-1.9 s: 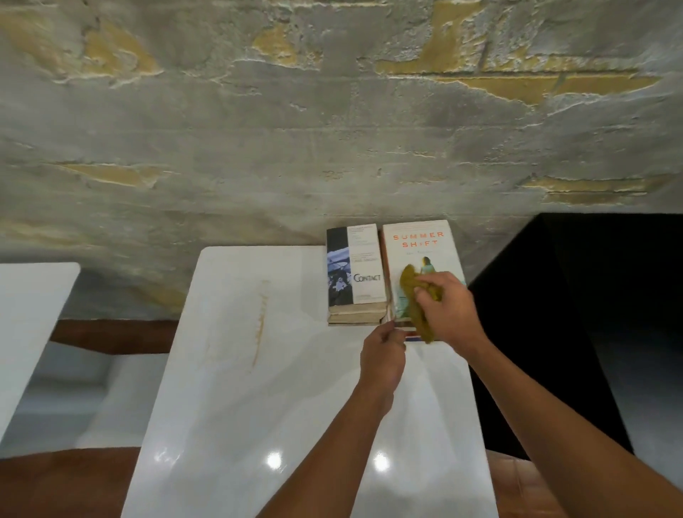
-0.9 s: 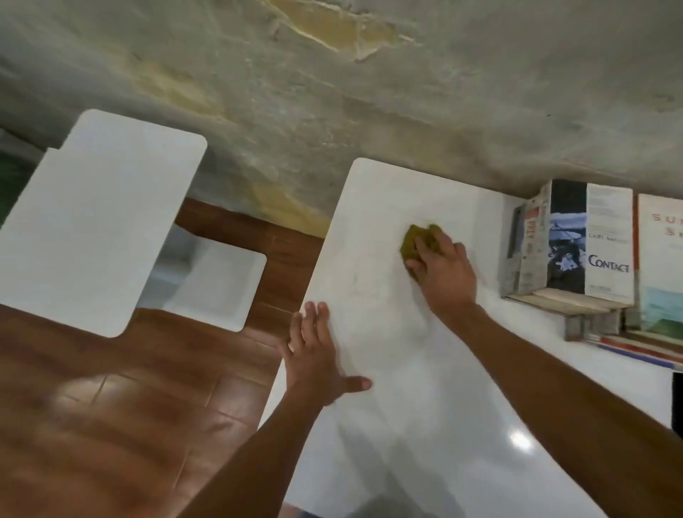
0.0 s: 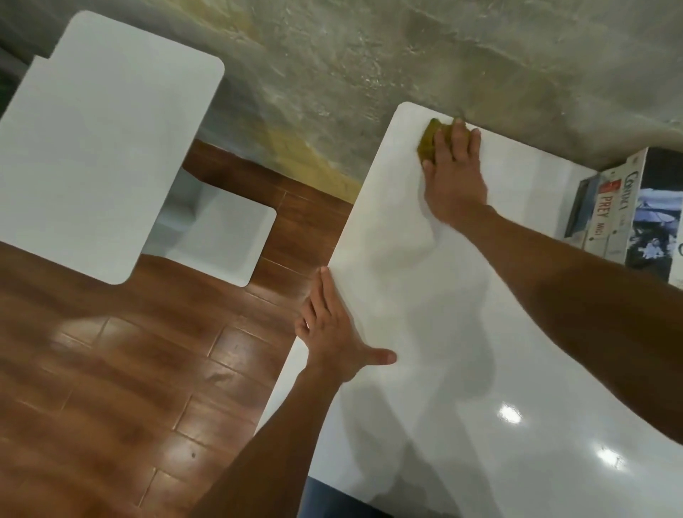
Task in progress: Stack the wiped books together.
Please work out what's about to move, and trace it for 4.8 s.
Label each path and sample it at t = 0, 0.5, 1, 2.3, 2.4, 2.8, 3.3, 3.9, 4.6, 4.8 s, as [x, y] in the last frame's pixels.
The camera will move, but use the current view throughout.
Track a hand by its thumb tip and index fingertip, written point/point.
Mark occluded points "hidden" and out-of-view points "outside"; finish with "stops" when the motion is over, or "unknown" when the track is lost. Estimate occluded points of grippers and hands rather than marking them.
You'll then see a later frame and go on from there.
olive-yellow cleaning cloth: [435, 142] [413, 221] [489, 238] [485, 339] [538, 365] [646, 448] [591, 464] [423, 408] [335, 406] [268, 368]
left hand: [401, 349]/[320, 269] [400, 352]/[318, 269] [409, 358]/[326, 270] [392, 372]/[316, 290] [393, 370]/[317, 288] [399, 365]/[331, 288] [404, 368]/[355, 326] [272, 399]/[280, 409] [184, 375]/[202, 398] [175, 361]/[200, 382]
right hand: [431, 163]/[443, 133] [413, 244]/[412, 216] [476, 260]/[496, 232] [477, 369]/[488, 339] [529, 391]/[544, 362] [643, 480]/[660, 452] [644, 494]/[615, 483] [413, 462]/[416, 455] [341, 415]/[330, 401] [278, 369]/[240, 358]

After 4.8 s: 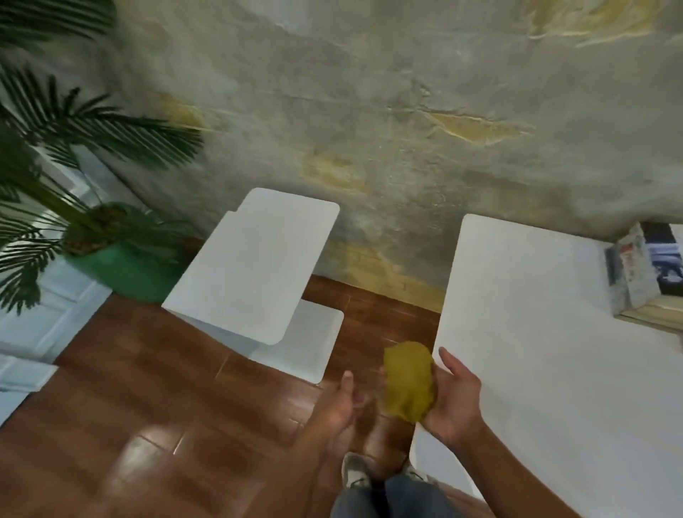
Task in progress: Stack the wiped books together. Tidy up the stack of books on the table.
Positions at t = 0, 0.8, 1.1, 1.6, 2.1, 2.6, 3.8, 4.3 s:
olive-yellow cleaning cloth: [408, 380] [281, 326] [263, 315] [250, 310] [246, 314] [246, 314] hidden hidden
left hand: [346, 372]/[362, 390] [262, 314]/[267, 325] [243, 307]/[233, 309] [270, 295]/[259, 289] [389, 313]/[377, 303] [590, 373]/[568, 346] outside outside
right hand: [433, 356]/[400, 357] [283, 310]/[282, 311] [265, 309]/[273, 302] [290, 312]/[293, 309] [439, 335]/[424, 327] [647, 428]/[618, 403] outside outside

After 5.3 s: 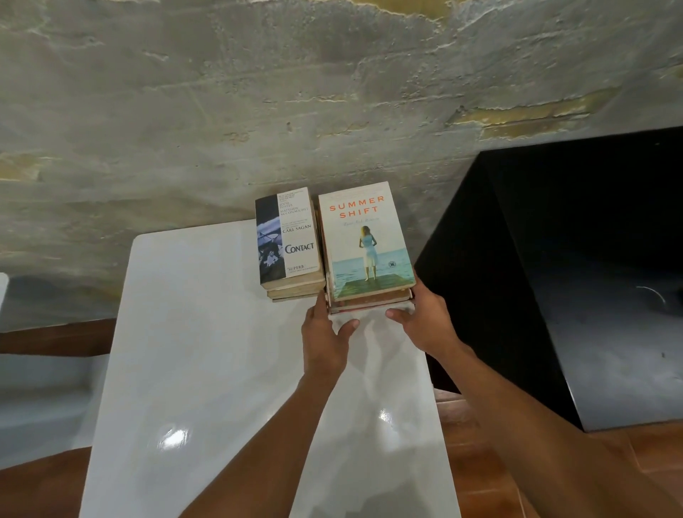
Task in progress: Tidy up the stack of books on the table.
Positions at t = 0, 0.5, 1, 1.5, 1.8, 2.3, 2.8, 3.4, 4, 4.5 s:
left hand: [357, 322]/[332, 288] [342, 301]/[331, 298] [340, 302]/[323, 282] [335, 294]/[325, 282] [335, 297]/[324, 283] [340, 303]/[322, 284] [341, 300]/[322, 282] [236, 265]/[246, 272] [290, 212]/[292, 231] [294, 215]/[298, 231]
right hand: [387, 312]/[394, 274] [391, 299]/[390, 281] [389, 299]/[393, 273] [386, 297]/[389, 276] [387, 294]/[391, 272] [393, 289]/[409, 253] [396, 273]/[401, 248] [379, 225]/[379, 209] [353, 206]/[389, 197] [349, 204]/[372, 208]

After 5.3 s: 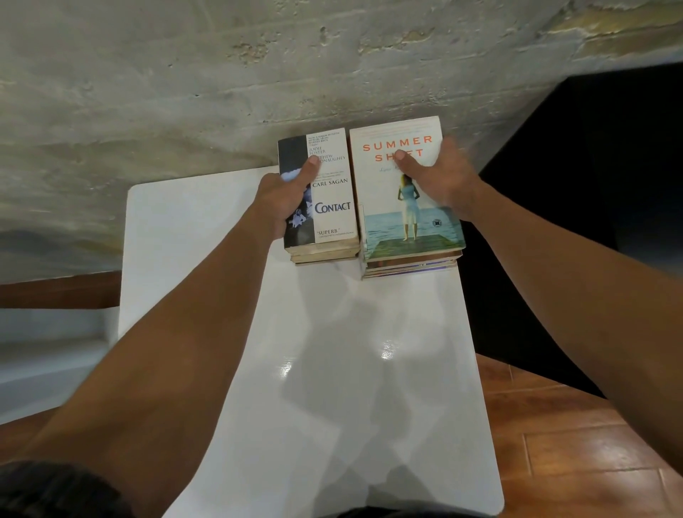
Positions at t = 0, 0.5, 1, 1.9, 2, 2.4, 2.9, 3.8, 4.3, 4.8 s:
left hand: [321, 162]/[323, 183] [312, 154]/[298, 165] [381, 265]/[370, 209] [370, 265]/[369, 223] [366, 267]/[368, 222] [370, 265]/[367, 222] [371, 266]/[367, 223] [298, 199]/[281, 221] [316, 208]/[318, 209] [313, 207]/[311, 216]
right hand: [389, 148]/[413, 152] [397, 164]/[423, 151] [405, 222]/[409, 177] [437, 267]/[417, 213] [435, 267]/[415, 213] [435, 265]/[418, 211] [436, 265]/[424, 215] [454, 205]/[451, 190] [436, 206]/[436, 188] [431, 207]/[440, 195]

